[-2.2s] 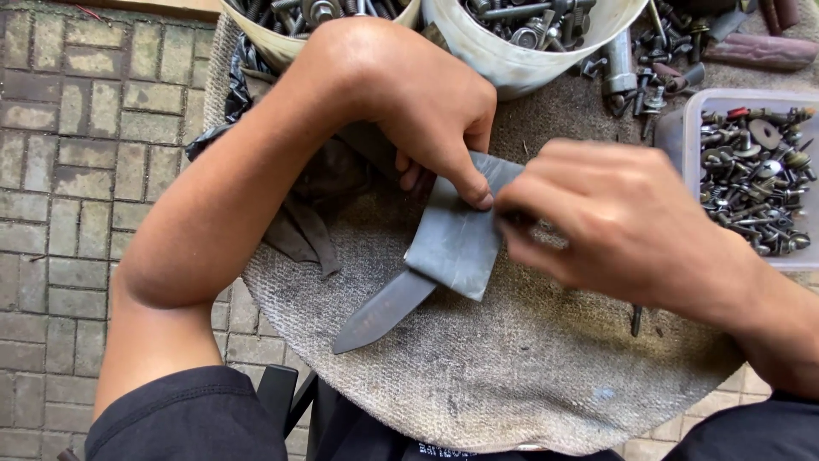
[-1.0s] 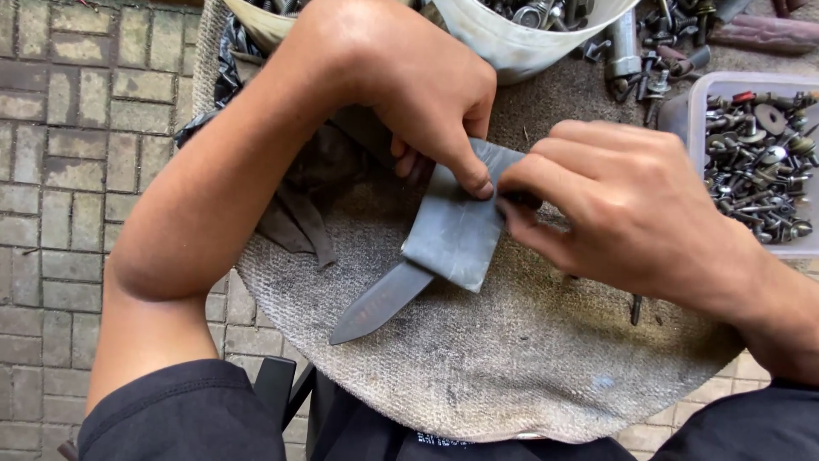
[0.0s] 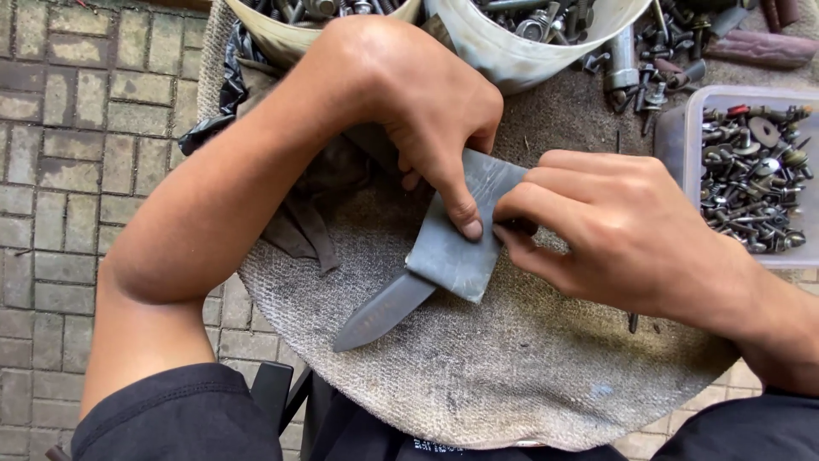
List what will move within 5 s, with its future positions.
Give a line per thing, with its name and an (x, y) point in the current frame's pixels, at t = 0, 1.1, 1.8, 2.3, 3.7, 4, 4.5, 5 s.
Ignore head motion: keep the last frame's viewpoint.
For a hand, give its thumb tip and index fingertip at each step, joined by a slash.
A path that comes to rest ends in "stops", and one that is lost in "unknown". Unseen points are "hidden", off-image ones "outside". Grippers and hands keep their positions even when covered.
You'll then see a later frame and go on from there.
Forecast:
small thin dark metal blade: (516, 225) (519, 221) (516, 216) (525, 205) (523, 208) hidden hidden hidden

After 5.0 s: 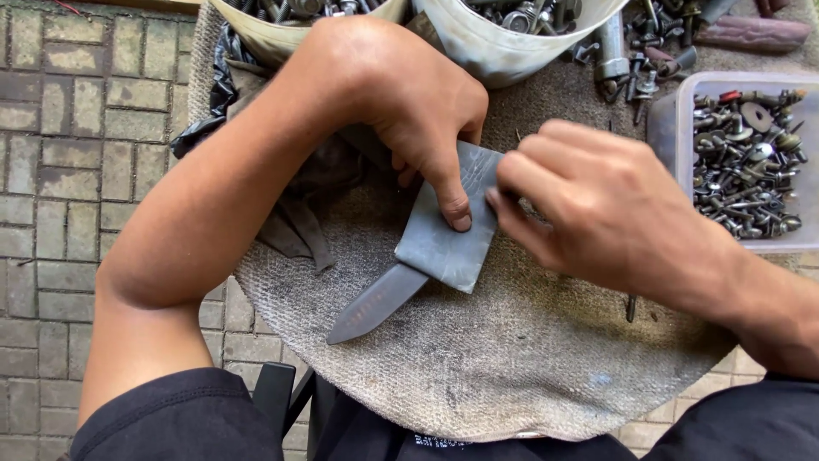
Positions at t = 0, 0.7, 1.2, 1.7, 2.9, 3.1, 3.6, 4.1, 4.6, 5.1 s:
small thin dark metal blade: hidden hidden hidden hidden (540, 162) (541, 177) (529, 180) (503, 204) (515, 194) (508, 214)
right hand: (486, 197)/(513, 201) (481, 216)/(501, 216) (489, 200)/(510, 203) (492, 199)/(509, 196) (515, 171)/(535, 166) (526, 198)/(524, 176) (513, 199)/(516, 186) (492, 209)/(502, 193) (493, 198)/(511, 190) (491, 209)/(501, 200)

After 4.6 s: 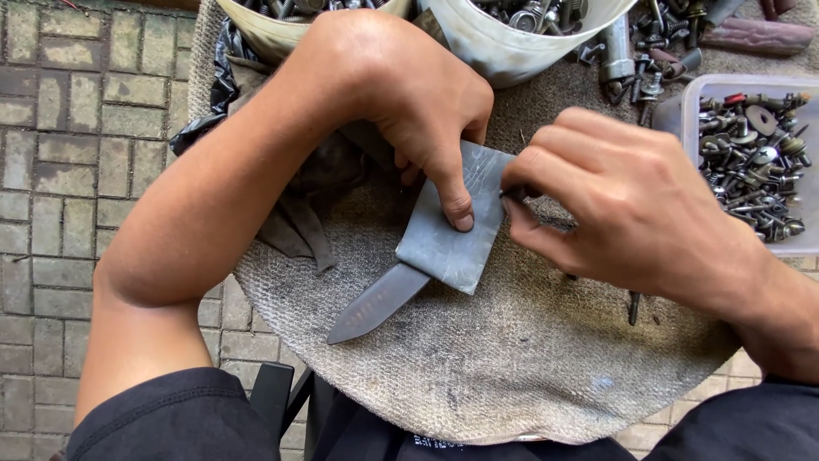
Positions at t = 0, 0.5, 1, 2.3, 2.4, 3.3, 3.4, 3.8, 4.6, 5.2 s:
small thin dark metal blade: (517, 192) (510, 212) (505, 223) (504, 223) (522, 190) (516, 200) (503, 227) (523, 195) (511, 222) (523, 207)
right hand: (495, 196)/(514, 188) (493, 207)/(503, 198) (491, 215)/(498, 205) (492, 215)/(497, 207) (494, 183)/(519, 179) (493, 202)/(501, 194) (489, 217)/(496, 206) (490, 199)/(509, 193) (493, 215)/(509, 208) (493, 201)/(512, 193)

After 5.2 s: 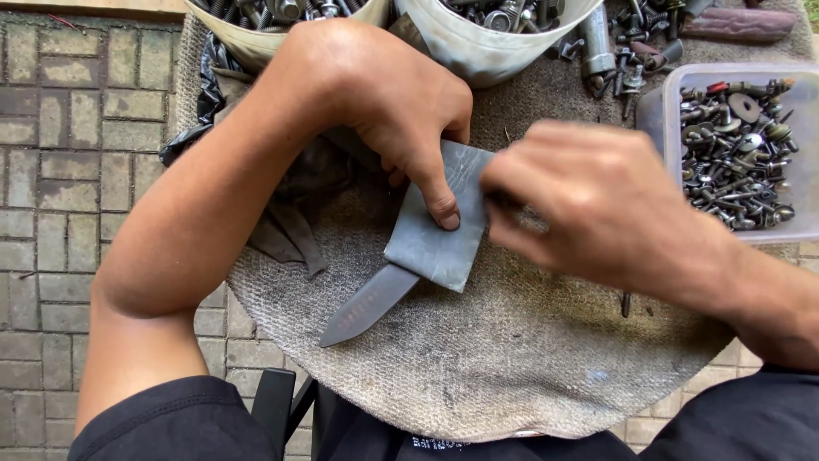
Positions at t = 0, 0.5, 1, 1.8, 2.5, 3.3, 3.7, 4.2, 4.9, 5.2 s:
small thin dark metal blade: (505, 204) hidden hidden (501, 205) (508, 189) (502, 230) (499, 253) (514, 201) (510, 208) (515, 194)
right hand: (476, 198)/(493, 190) (477, 224)/(481, 210) (473, 219)/(484, 207) (477, 208)/(490, 196) (477, 199)/(494, 187) (476, 214)/(489, 209) (474, 226)/(485, 216) (477, 200)/(495, 188) (480, 196)/(491, 186) (473, 203)/(495, 184)

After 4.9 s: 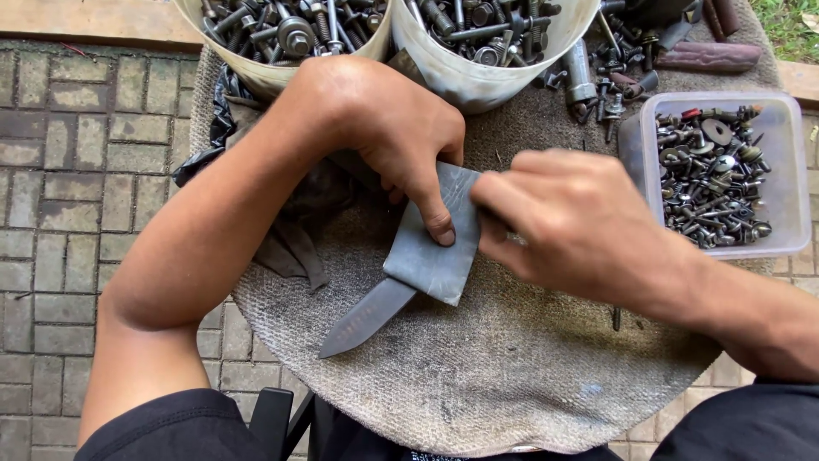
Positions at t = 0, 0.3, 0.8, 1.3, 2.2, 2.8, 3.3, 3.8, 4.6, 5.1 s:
small thin dark metal blade: (500, 227) (505, 213) (491, 275) (510, 214) (494, 261) (488, 276) (508, 214) (489, 274) (504, 227) (491, 266)
right hand: (472, 215)/(483, 206) (467, 222)/(486, 205) (467, 250)/(483, 238) (478, 223)/(491, 203) (472, 247)/(478, 227) (465, 264)/(475, 236) (465, 228)/(489, 205) (468, 255)/(474, 236) (476, 226)/(489, 210) (472, 248)/(485, 236)

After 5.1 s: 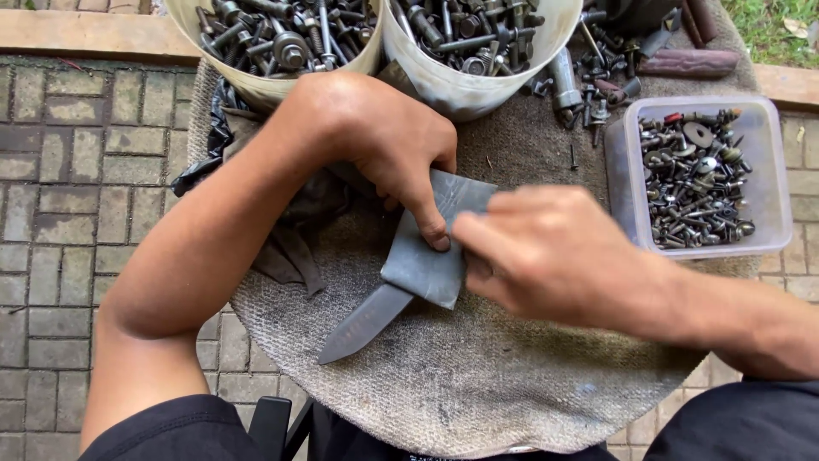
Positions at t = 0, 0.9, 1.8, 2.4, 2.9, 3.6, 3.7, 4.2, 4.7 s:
small thin dark metal blade: (484, 266) (500, 217) (482, 269) (490, 245) (494, 229) (500, 223) (494, 228) (488, 247) (494, 223)
right hand: (465, 249)/(477, 237) (464, 223)/(481, 208) (456, 257)/(467, 233) (462, 240)/(474, 224) (468, 225)/(481, 212) (465, 223)/(483, 208) (461, 231)/(479, 215) (462, 245)/(474, 221) (463, 226)/(483, 213)

